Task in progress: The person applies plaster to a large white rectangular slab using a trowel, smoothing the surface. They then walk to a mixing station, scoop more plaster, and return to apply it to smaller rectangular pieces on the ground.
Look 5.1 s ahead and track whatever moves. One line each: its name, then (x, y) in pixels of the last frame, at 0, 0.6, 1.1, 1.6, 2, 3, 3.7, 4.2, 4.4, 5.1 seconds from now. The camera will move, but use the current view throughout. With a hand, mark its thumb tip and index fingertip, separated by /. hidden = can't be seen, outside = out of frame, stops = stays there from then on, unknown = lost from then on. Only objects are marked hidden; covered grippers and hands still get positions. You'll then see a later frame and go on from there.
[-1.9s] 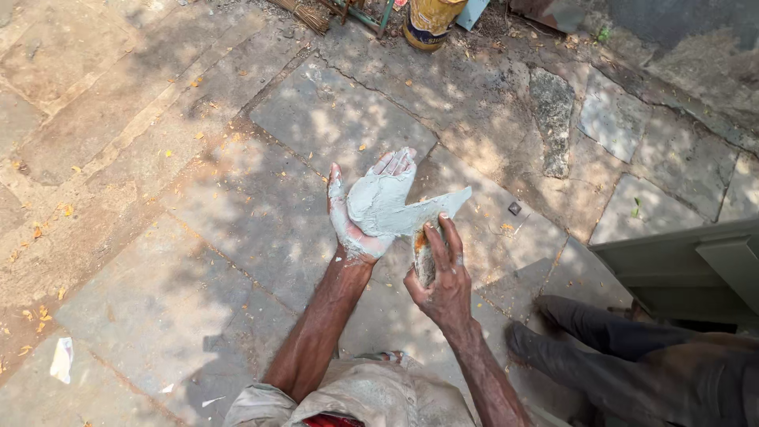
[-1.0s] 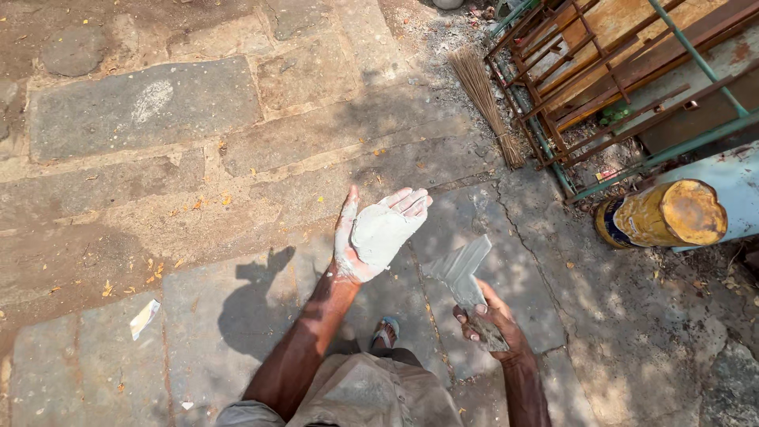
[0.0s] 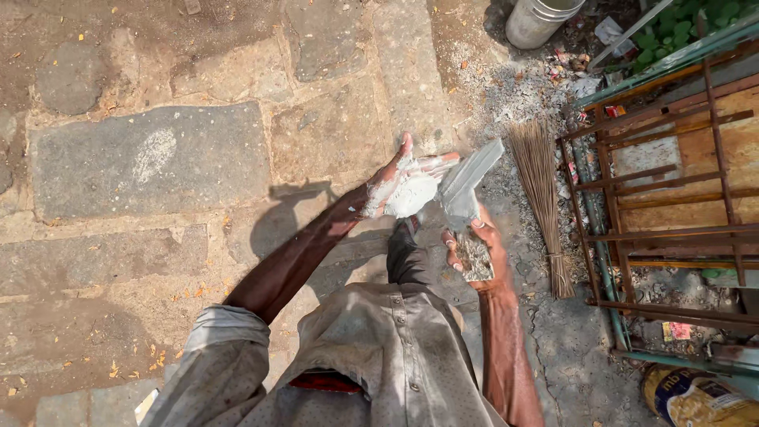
T-shaped plaster scraper: (465, 208) outside outside outside outside outside outside outside outside outside
left hand: (413, 139)/(456, 154) outside outside outside outside outside outside outside outside outside
right hand: (477, 230)/(466, 200) outside outside outside outside outside outside outside outside outside

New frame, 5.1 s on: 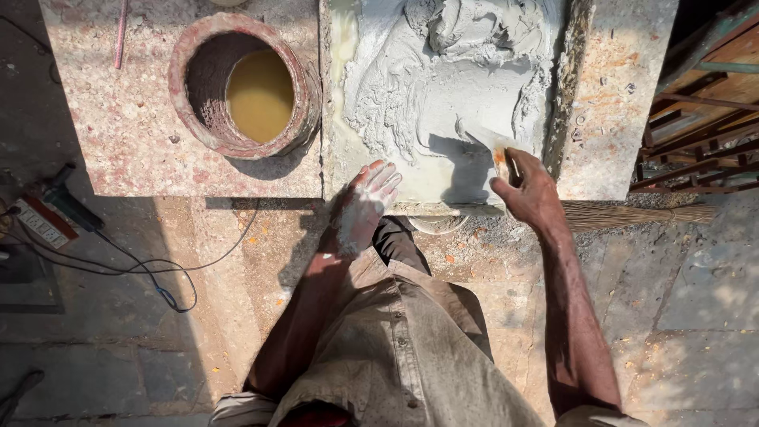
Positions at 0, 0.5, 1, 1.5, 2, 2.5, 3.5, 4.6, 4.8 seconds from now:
T-shaped plaster scraper: (496, 148) (477, 160) (466, 145) (485, 149) (548, 169) (449, 157) (485, 209) (453, 285) (466, 346)
left hand: (366, 171)/(385, 170) (449, 90)/(499, 106) (343, 57)/(414, 31) (335, 129)/(373, 122) (420, 102)/(472, 109) (357, 89)/(413, 57) (537, 92)/(511, 54) (450, 180)/(489, 190) (468, 242)/(508, 252)
right hand: (494, 188)/(511, 155) (473, 211)/(493, 155) (468, 191)/(478, 143) (480, 187)/(496, 151) (567, 210)/(537, 154) (462, 208)/(464, 157) (517, 220)/(468, 200) (416, 328)/(466, 299) (417, 376)/(473, 359)

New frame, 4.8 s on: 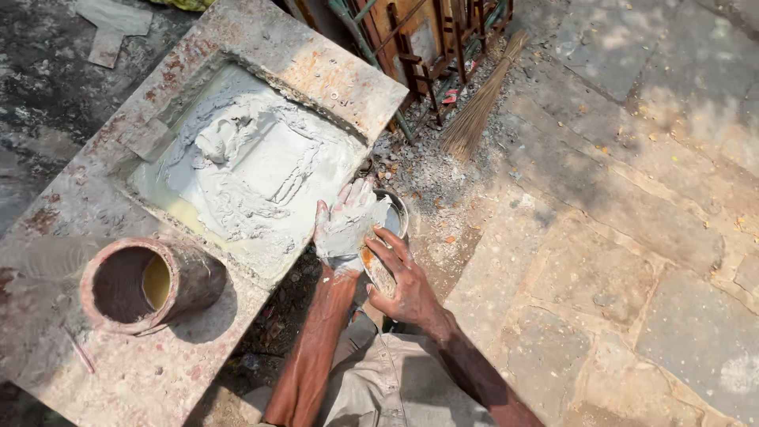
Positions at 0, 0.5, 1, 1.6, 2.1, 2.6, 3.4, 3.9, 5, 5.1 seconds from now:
T-shaped plaster scraper: (363, 240) (661, 308) outside outside outside outside outside outside outside outside
left hand: (316, 202)/(350, 182) (540, 222)/(576, 229) outside outside outside outside outside outside outside outside
right hand: (375, 292)/(369, 239) (651, 353)/(630, 304) outside outside outside outside outside outside outside outside

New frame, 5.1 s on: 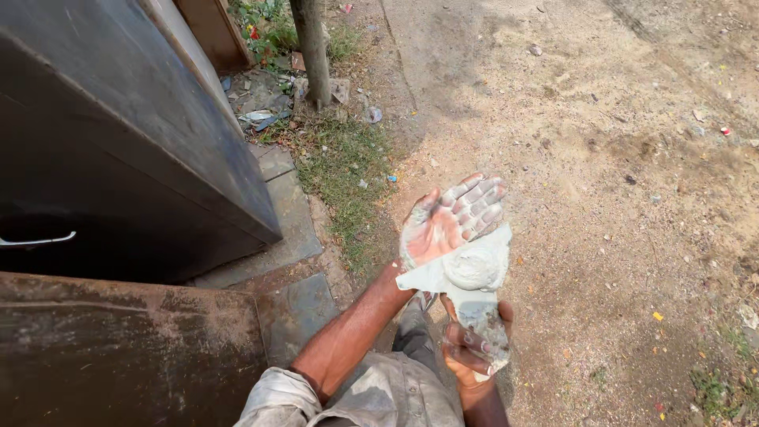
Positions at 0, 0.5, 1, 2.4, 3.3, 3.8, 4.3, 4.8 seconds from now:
T-shaped plaster scraper: (472, 285) (492, 39) outside outside outside outside outside outside
left hand: (423, 183)/(470, 173) (409, 51)/(430, 54) outside outside outside outside outside outside
right hand: (510, 303)/(453, 283) (494, 74)/(491, 45) outside outside outside outside outside outside

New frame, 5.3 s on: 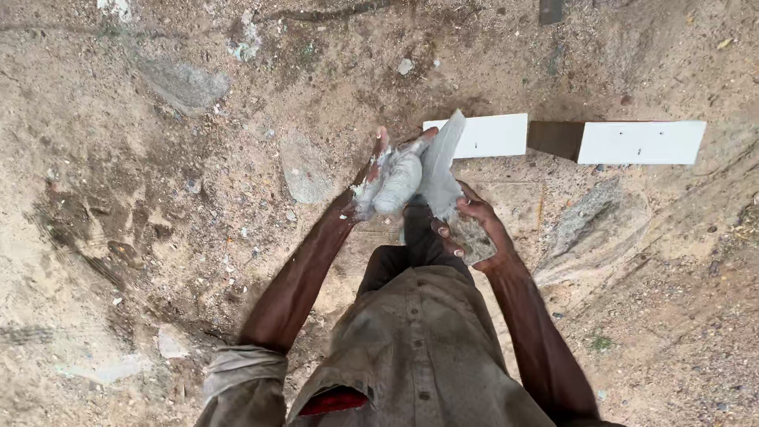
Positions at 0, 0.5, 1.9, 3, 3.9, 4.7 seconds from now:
T-shaped plaster scraper: (444, 187) (453, 268) (461, 230) (446, 121) (471, 117) (562, 102)
left hand: (381, 131)/(429, 129) (337, 218)/(372, 171) (380, 220)/(395, 186) (426, 239)/(439, 222) (430, 229)/(444, 213) (449, 214)/(462, 202)
right hand: (457, 205)/(441, 180) (489, 254)/(435, 262) (486, 242)/(469, 220) (481, 131)/(446, 120) (504, 133)/(475, 119) (585, 121)/(563, 100)

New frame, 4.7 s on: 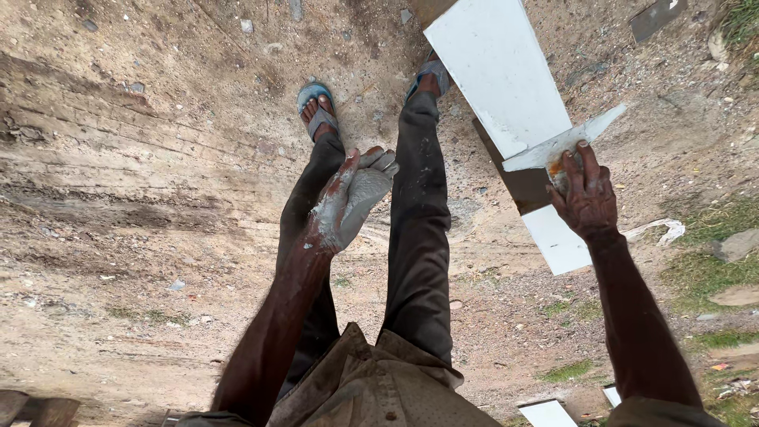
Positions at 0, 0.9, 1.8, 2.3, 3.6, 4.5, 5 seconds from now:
T-shaped plaster scraper: (563, 148) (424, 191) (478, 19) (522, 128) (415, 206) (491, 9) (495, 17)
left hand: (351, 153)/(380, 150) (326, 118)/(400, 87) (286, 170)/(327, 160) (292, 159)/(337, 150) (319, 152)/(381, 127) (271, 156)/(317, 142) (292, 149)/(332, 138)
right hand: (550, 187)/(569, 150) (427, 253)/(446, 190) (479, 94)/(479, 28) (514, 178)/(522, 135) (423, 258)/(425, 203) (498, 91)/(501, 16) (499, 83)/(504, 13)

